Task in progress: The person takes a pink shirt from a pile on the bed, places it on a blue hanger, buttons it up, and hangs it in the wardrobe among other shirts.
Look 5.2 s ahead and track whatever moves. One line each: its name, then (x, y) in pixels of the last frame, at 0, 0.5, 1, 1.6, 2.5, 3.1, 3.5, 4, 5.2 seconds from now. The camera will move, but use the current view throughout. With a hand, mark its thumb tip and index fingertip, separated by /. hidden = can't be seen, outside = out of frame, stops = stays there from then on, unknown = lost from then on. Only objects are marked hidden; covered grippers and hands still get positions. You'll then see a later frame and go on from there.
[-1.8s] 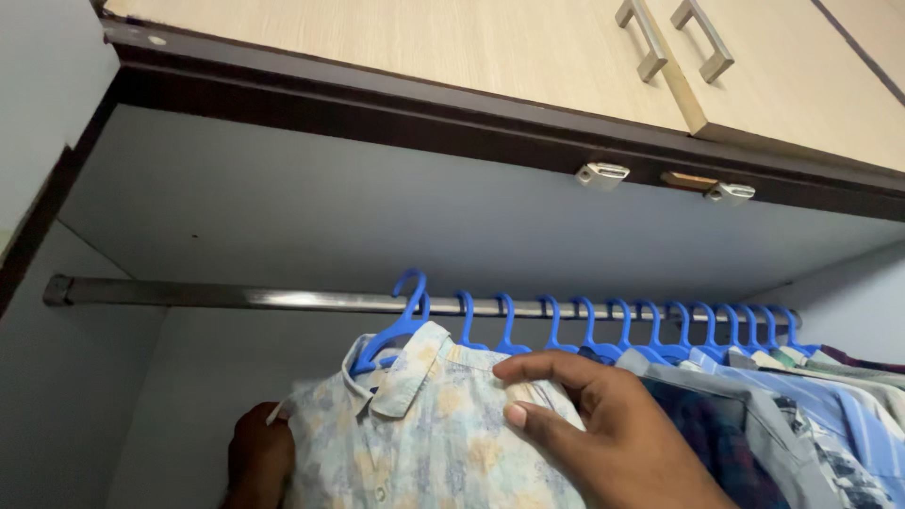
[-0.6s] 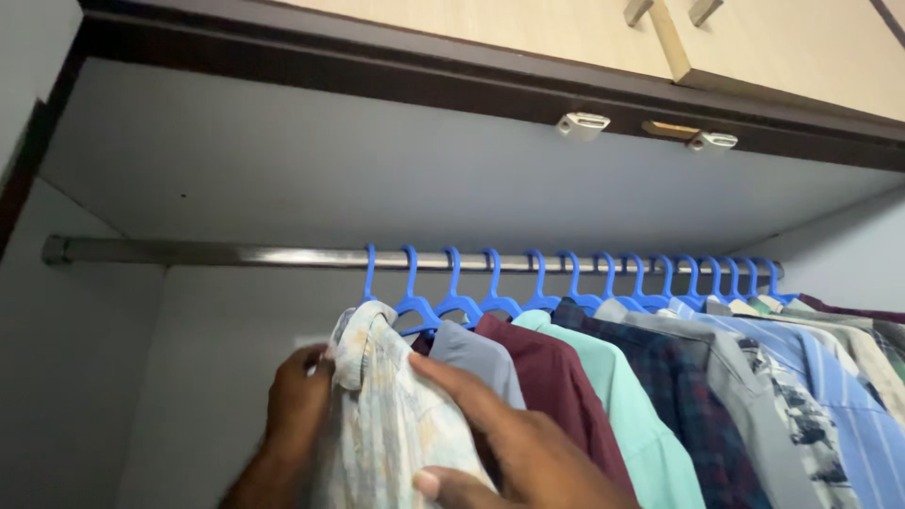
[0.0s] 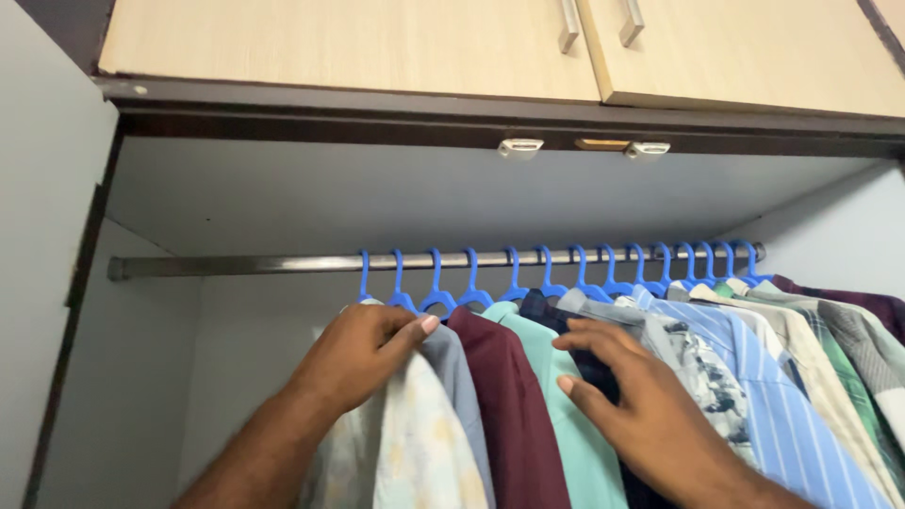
pale floral shirt on a blue hanger: (403, 431) (430, 500) (430, 500) hidden hidden hidden hidden hidden hidden
left hand: (430, 325)/(410, 347) (480, 298)/(479, 279) (661, 346)/(674, 317) outside unknown
right hand: (561, 382)/(559, 343) (770, 393)/(717, 352) outside unknown

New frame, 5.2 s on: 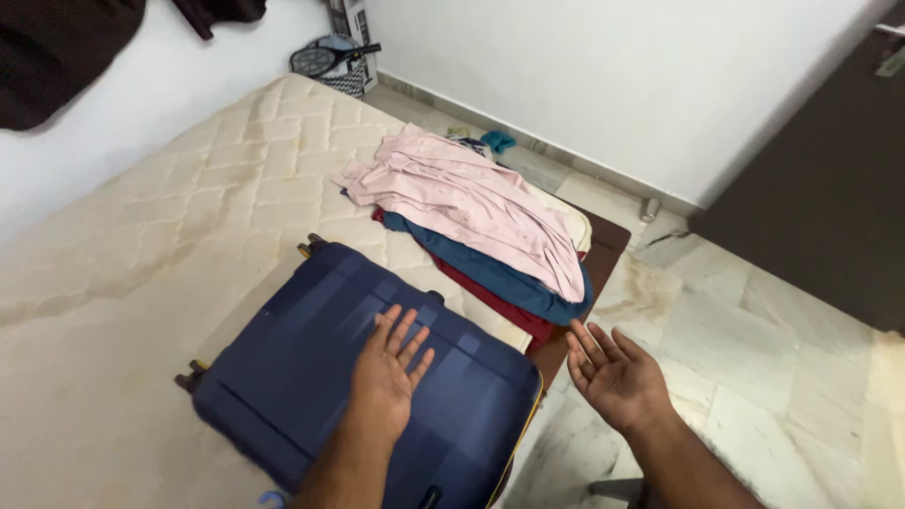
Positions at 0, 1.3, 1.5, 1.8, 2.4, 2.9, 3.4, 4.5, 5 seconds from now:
pink shirt: (474, 205) (466, 198) (464, 201) (462, 196) (399, 236) (373, 287) (355, 327) (407, 338) (415, 324)
left hand: (378, 318)/(399, 307) (458, 336)/(427, 286) (458, 337)/(425, 288) (457, 336)/(426, 286) (426, 329)/(425, 315) (357, 330)/(367, 312) (363, 390)/(361, 363) unknown
right hand: (614, 331)/(593, 328) (555, 302)/(557, 283) (561, 298)/(554, 278) (557, 274)/(557, 268) (412, 326)/(390, 308) (420, 337)/(413, 314) (395, 369)/(368, 351) (530, 393)/(526, 382) (534, 371)/(547, 368)

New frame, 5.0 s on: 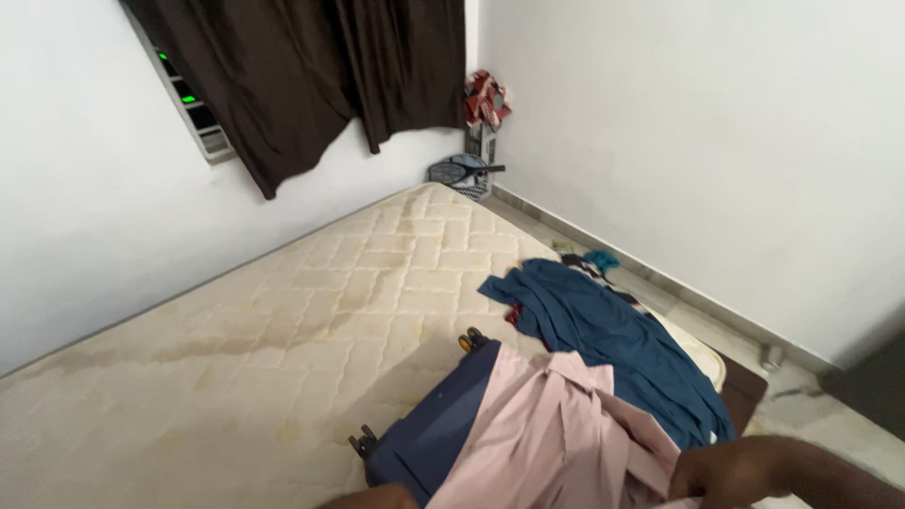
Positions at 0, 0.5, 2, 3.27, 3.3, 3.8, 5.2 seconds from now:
pink shirt: (552, 438) (488, 200) (470, 450) stops
blue plastic hanger: hidden hidden outside outside outside outside (508, 507)
left hand: (418, 493)/(414, 495) (256, 103)/(266, 84) outside outside outside outside outside
right hand: outside (600, 92)/(580, 80) outside outside outside outside outside/(634, 507)

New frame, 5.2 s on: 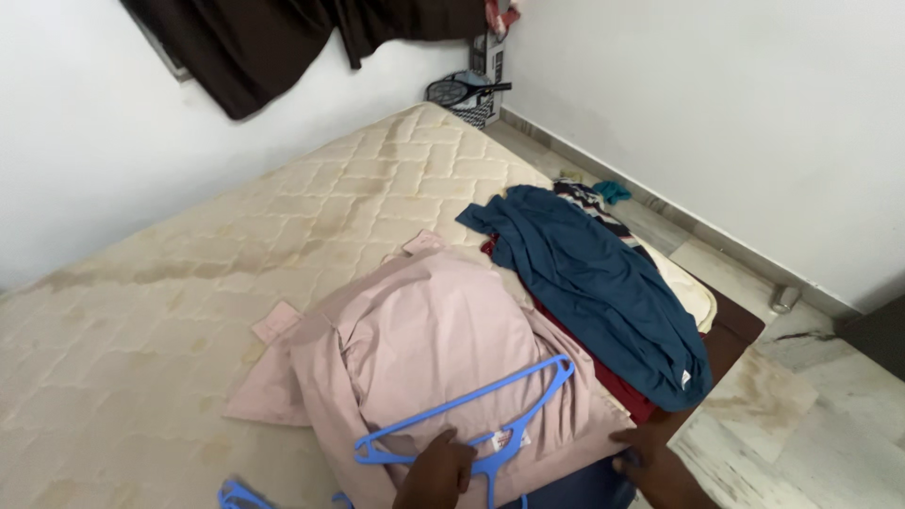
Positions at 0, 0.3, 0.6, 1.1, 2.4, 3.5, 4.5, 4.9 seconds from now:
pink shirt: (438, 361) (446, 363) (442, 363) (446, 360) (425, 337) (442, 357) stops
left hand: (461, 466)/(458, 479) (390, 477)/(392, 472) (389, 497)/(390, 492) (390, 494)/(386, 490) (451, 396)/(448, 378) (482, 441)/(471, 435) (493, 455)/(483, 445) (496, 455)/(486, 446)
right hand: (617, 464)/(613, 438) (633, 452)/(630, 440) (622, 429)/(636, 437) (622, 401)/(622, 400) (509, 369)/(495, 363) (508, 437)/(503, 435) (499, 440)/(497, 435) (501, 440)/(497, 434)

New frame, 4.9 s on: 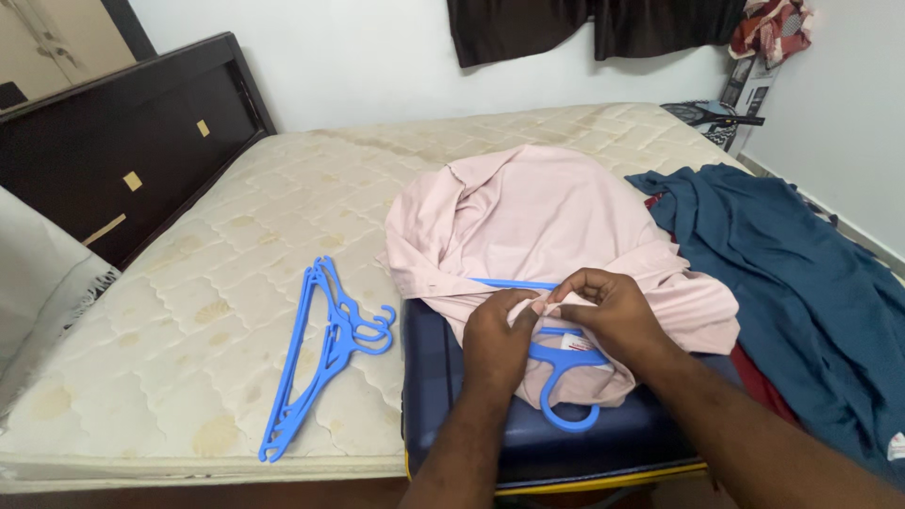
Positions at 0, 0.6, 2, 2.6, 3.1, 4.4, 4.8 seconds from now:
pink shirt: (540, 247) (542, 247) (540, 245) (545, 251) (555, 281) (543, 279) (557, 252)
blue plastic hanger: (557, 348) (557, 348) (557, 348) (543, 348) (564, 405) hidden hidden
left hand: (541, 306)/(534, 300) (547, 310)/(536, 301) (542, 319)/(541, 310) (535, 340)/(513, 317) (461, 331)/(452, 315) (347, 215)/(347, 184) (511, 154)/(504, 121)
right hand: (556, 314)/(555, 304) (549, 315)/(547, 306) (558, 313)/(555, 310) (550, 425)/(553, 410) (585, 433)/(564, 412) (602, 204)/(592, 178) (554, 153)/(540, 135)

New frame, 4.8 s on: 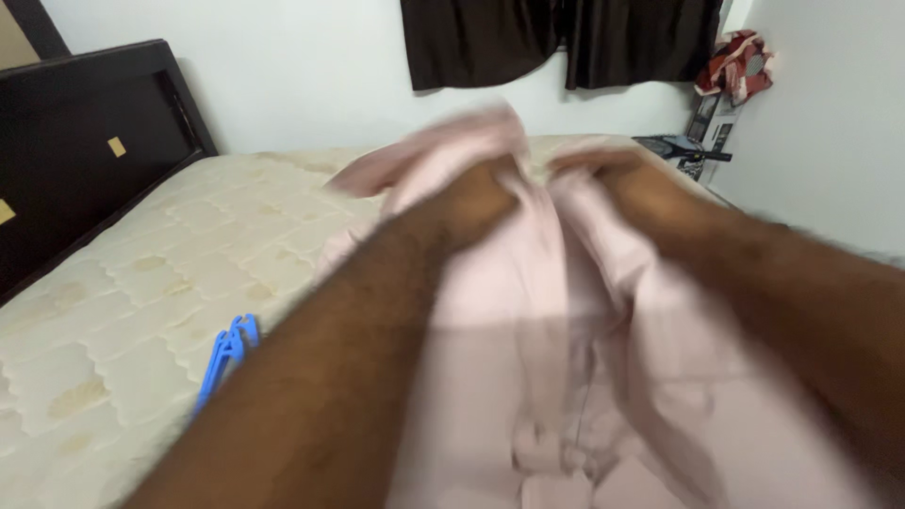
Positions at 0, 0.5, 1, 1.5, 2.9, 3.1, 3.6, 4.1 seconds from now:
pink shirt: (552, 325) (527, 366) (554, 385) (549, 375) (546, 378) (543, 370) (556, 363) (565, 381)
left hand: (493, 197)/(484, 153) (471, 341)/(456, 302) (523, 436)/(501, 386) (513, 429)/(484, 364) (533, 301)/(522, 279) (559, 373)/(533, 360) (541, 335)/(524, 335) (549, 368)/(546, 348)
right hand: (550, 197)/(530, 174) (560, 312)/(558, 291) (612, 440)/(594, 395) (585, 403)/(558, 354) (564, 301)/(572, 279) (582, 380)/(590, 357) (571, 306)/(592, 315) (589, 335)/(588, 314)

